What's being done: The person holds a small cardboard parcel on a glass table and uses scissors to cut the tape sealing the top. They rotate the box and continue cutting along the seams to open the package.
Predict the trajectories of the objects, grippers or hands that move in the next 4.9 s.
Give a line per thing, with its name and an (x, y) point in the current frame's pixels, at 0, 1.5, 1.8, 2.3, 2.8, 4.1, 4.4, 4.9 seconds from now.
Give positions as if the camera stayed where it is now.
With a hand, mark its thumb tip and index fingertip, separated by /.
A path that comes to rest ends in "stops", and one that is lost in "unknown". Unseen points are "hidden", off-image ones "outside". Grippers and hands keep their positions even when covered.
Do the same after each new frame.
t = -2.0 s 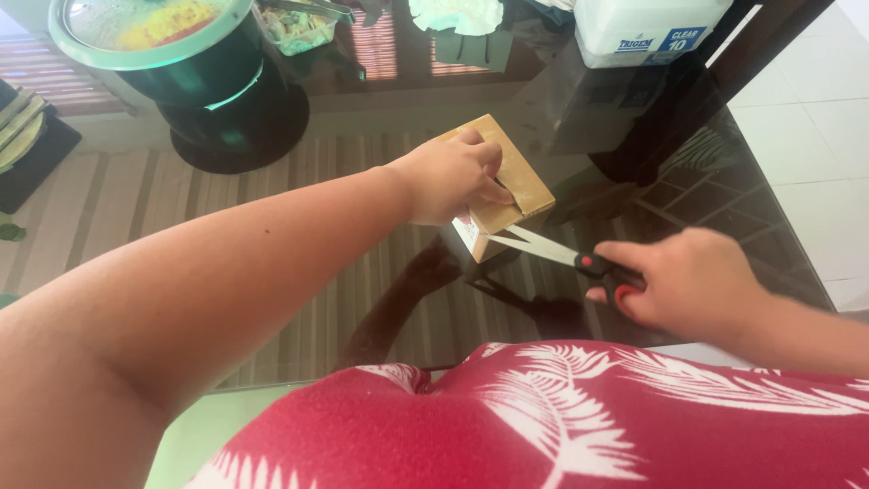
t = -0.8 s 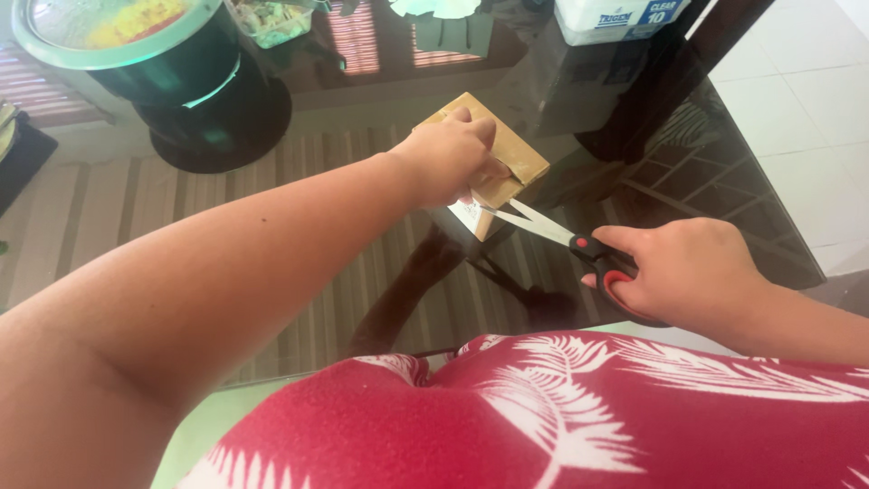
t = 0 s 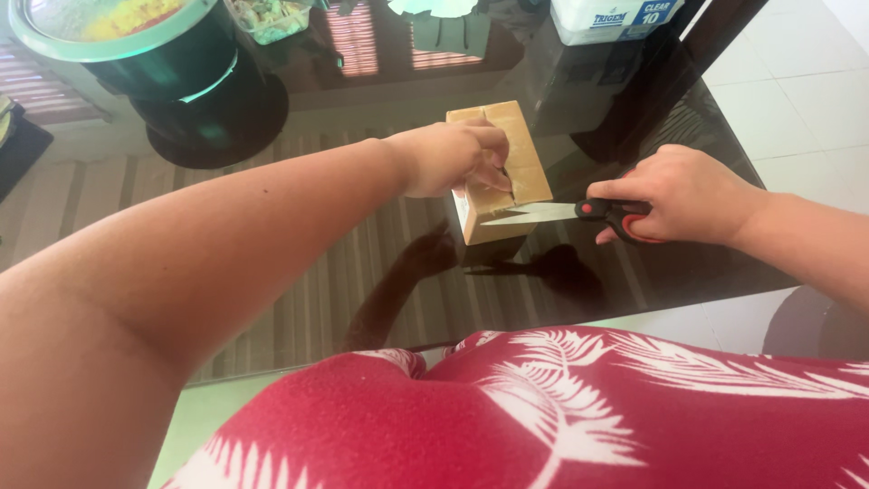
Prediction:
small cardboard box: (500, 171) (498, 176) (498, 177) (500, 176) (505, 173) (508, 207) (500, 183) (495, 176)
black and red scissors: (587, 209) (574, 243) (570, 254) (574, 257) (599, 256) (621, 204) (626, 220) (612, 247)
left hand: (456, 187)/(506, 196) (453, 191)/(497, 199) (451, 191)/(498, 197) (458, 198)/(503, 196) (463, 205)/(511, 192) (491, 215)/(522, 153) (505, 174)/(466, 136) (437, 223)/(503, 169)
right hand: (623, 220)/(598, 198) (595, 275)/(588, 234) (571, 300)/(582, 260) (578, 310)/(591, 262) (597, 293)/(602, 283) (633, 202)/(605, 241) (627, 255)/(621, 254) (603, 310)/(623, 254)

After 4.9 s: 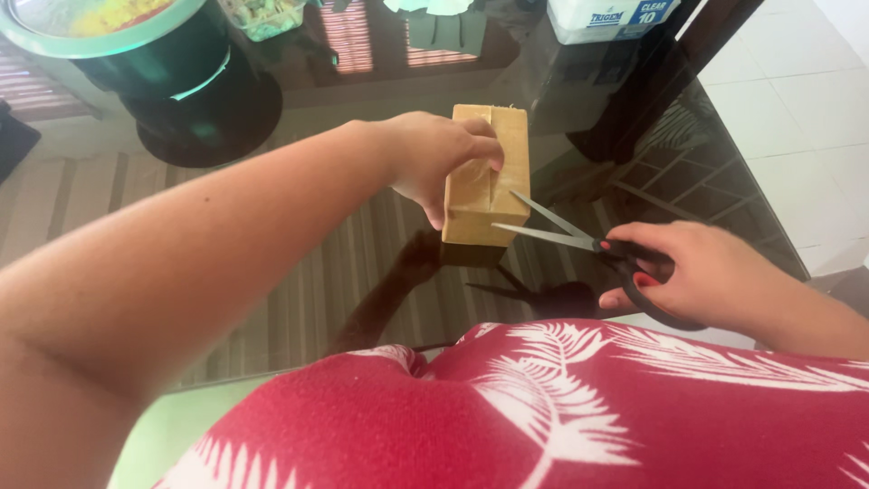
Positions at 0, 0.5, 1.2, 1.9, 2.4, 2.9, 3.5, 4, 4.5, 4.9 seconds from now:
small cardboard box: (487, 177) (462, 188) (463, 180) (463, 180) (465, 179) (458, 178) stops
black and red scissors: (604, 247) (599, 230) (586, 219) (570, 219) (559, 223) (559, 246) (586, 284) (565, 278) (589, 265) (596, 251)
left hand: (430, 224)/(495, 170) (436, 220)/(463, 175) (430, 232)/(461, 185) (431, 233)/(458, 186) (429, 234)/(458, 185) (444, 237)/(468, 178) stops
right hand: (595, 310)/(614, 254) (611, 283)/(614, 239) (600, 260)/(592, 204) (600, 252)/(583, 206) (582, 262)/(565, 208) (571, 290)/(571, 234) (631, 258)/(588, 306) (607, 243)/(566, 288) (613, 313)/(608, 277) (593, 302)/(608, 256)

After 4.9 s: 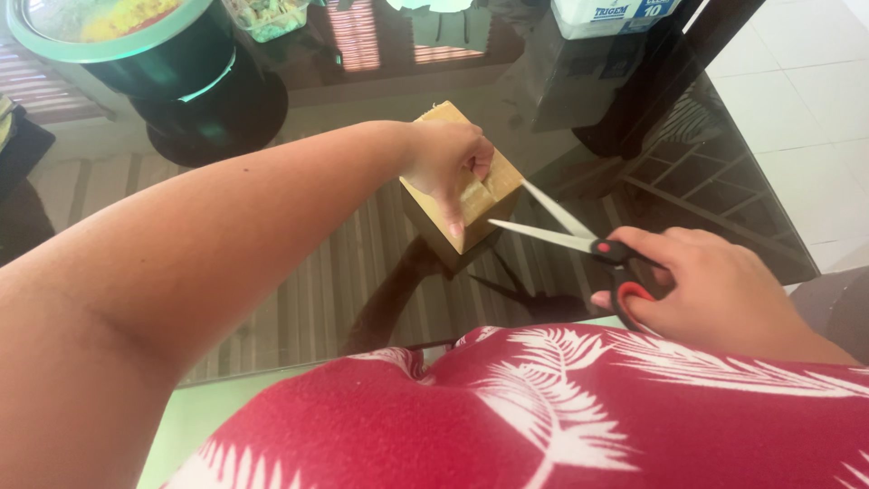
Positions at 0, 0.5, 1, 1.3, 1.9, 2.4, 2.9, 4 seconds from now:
small cardboard box: (463, 177) (466, 175) (467, 174) (467, 173) (470, 175) (482, 180) (483, 180) (486, 174)
black and red scissors: (603, 249) (591, 238) (597, 225) (593, 226) (597, 210) (593, 208) (581, 220) (579, 228)
left hand: (448, 233)/(470, 176) (461, 233)/(478, 173) (461, 232)/(478, 174) (460, 233)/(476, 172) (454, 235)/(478, 180) (451, 234)/(482, 187) (453, 237)/(485, 188) (460, 235)/(489, 177)
right hand: (600, 299)/(615, 254) (594, 282)/(601, 234) (598, 270)/(605, 222) (615, 257)/(605, 216) (645, 234)/(611, 201) (644, 220)/(602, 189) (616, 240)/(593, 203) (609, 255)/(590, 211)

